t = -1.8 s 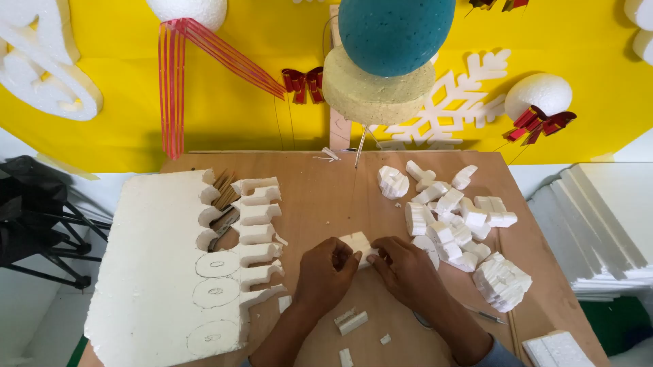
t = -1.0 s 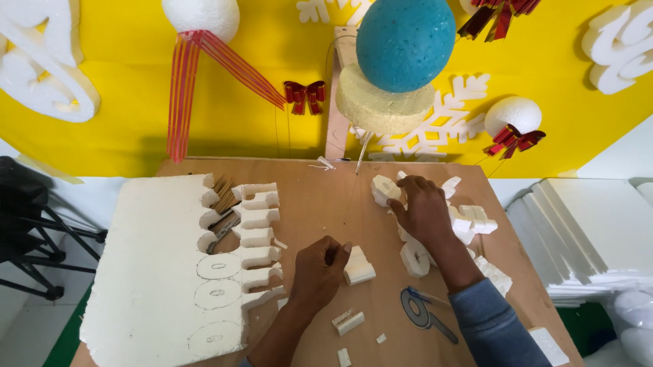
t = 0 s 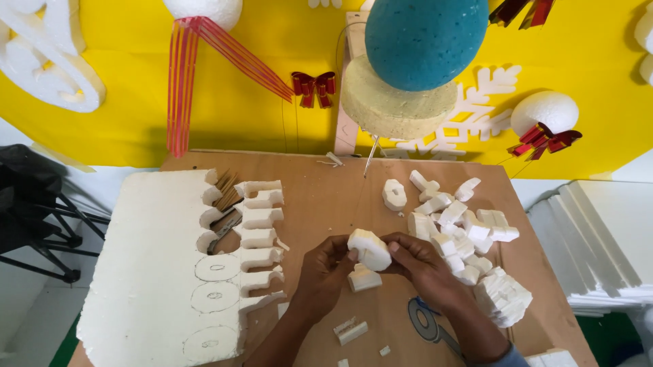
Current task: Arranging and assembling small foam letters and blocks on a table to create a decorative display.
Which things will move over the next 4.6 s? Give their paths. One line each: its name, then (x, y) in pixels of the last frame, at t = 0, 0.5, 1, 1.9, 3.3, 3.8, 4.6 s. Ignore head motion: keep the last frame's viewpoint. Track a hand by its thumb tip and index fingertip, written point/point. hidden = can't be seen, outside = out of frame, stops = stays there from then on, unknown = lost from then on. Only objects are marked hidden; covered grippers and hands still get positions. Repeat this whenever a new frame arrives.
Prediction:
white foam letter O: (368, 250) (344, 231) (345, 238) (348, 232) (345, 227) stops
left hand: (357, 253)/(361, 241) (333, 235)/(334, 228) (336, 239)/(329, 238) (349, 254)/(339, 233) (343, 251)/(337, 227) stops
right hand: (389, 244)/(372, 247) (369, 261)/(360, 250) (365, 263)/(362, 240) (366, 265)/(361, 239) stops

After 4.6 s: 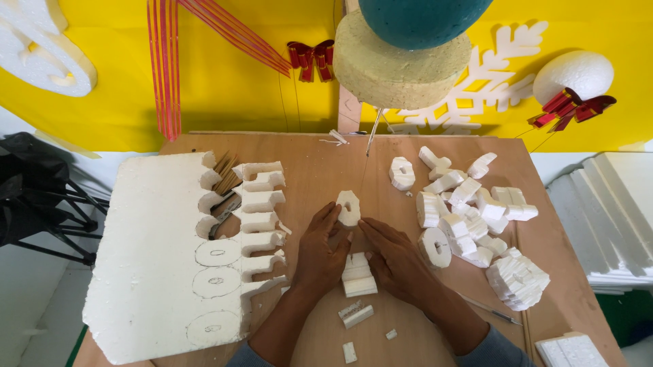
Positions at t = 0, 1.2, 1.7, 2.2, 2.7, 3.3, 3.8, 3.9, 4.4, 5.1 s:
right hand: (371, 253)/(361, 223) (373, 252)/(358, 230) (372, 254)/(358, 233) stops

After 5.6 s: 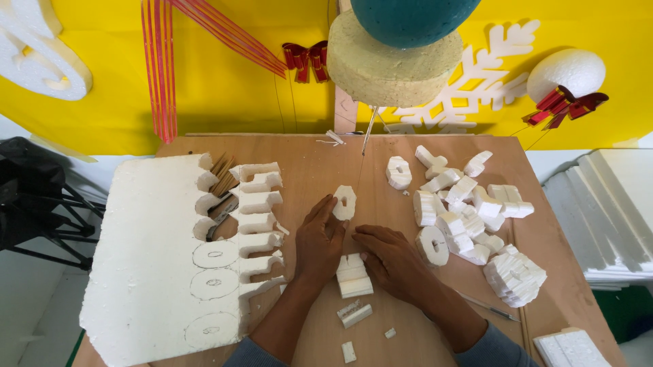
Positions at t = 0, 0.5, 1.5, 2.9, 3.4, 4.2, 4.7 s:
right hand: (367, 254)/(354, 236) (367, 253)/(354, 237) (367, 254)/(353, 237) (366, 200)/(358, 193) (365, 200)/(358, 198) (372, 196)/(370, 198) (379, 202)/(379, 202)

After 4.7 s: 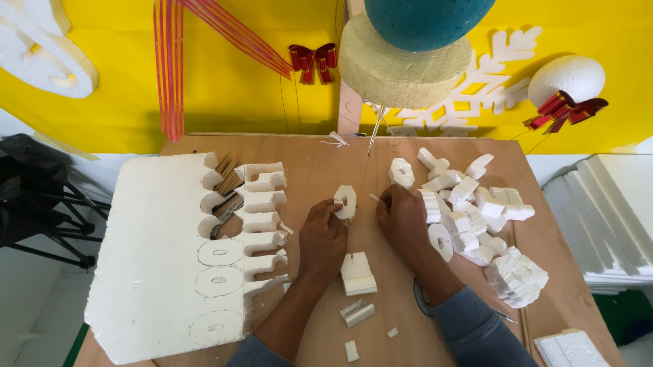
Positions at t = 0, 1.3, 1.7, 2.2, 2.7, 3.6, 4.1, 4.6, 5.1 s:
white foam letter O: (345, 202) (335, 208) (339, 213) (343, 211) (344, 211) (344, 212) (345, 212) (344, 214) (342, 219)
left hand: (344, 220)/(340, 205) (331, 232)/(333, 215) (338, 231)/(334, 216) (341, 225)/(336, 210) (344, 227)/(337, 211) (348, 226)/(338, 213) (348, 226)/(338, 212) (347, 229)/(337, 216) (335, 235)/(335, 209)

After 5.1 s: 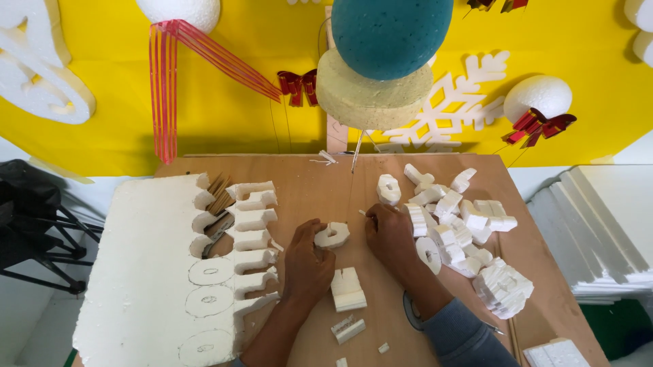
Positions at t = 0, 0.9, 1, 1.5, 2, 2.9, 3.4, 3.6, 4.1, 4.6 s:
white foam letter O: (332, 236) (338, 238) (343, 240) (351, 248) (352, 264) (351, 266) (375, 240) (374, 240) (365, 243) (361, 242)
left hand: (324, 252)/(324, 226) (330, 255)/(323, 223) (333, 258)/(328, 223) (338, 266)/(340, 233) (335, 246)/(338, 247) (338, 252)/(336, 255) (332, 276)/(328, 268) (343, 267)/(340, 262) (347, 258)/(338, 246) (344, 253)/(343, 240)
right hand: (370, 220)/(367, 218) (374, 234)/(367, 231) (367, 238)/(365, 233) (365, 259)/(370, 243) (362, 270)/(360, 253) (362, 271)/(360, 254) (387, 249)/(389, 230) (389, 247)/(387, 226) (379, 249)/(376, 235) (374, 252)/(374, 238)

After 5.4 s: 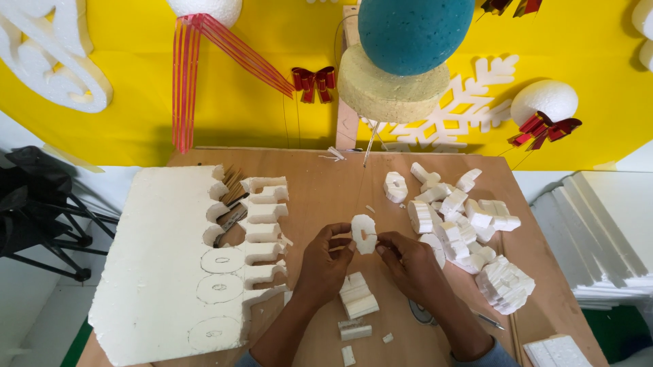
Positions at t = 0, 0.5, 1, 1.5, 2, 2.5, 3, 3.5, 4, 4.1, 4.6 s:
left hand: (353, 244)/(353, 229) (354, 253)/(359, 233) (356, 246)/(348, 237) (357, 249)/(352, 230) (359, 248)/(349, 226) (360, 251)/(349, 225) (363, 251)/(351, 223) stops
right hand: (380, 249)/(378, 245) (385, 246)/(388, 238) (377, 250)/(384, 235) (370, 259)/(375, 233) (368, 245)/(369, 225) (367, 244)/(369, 224) (367, 242)/(370, 222) stops

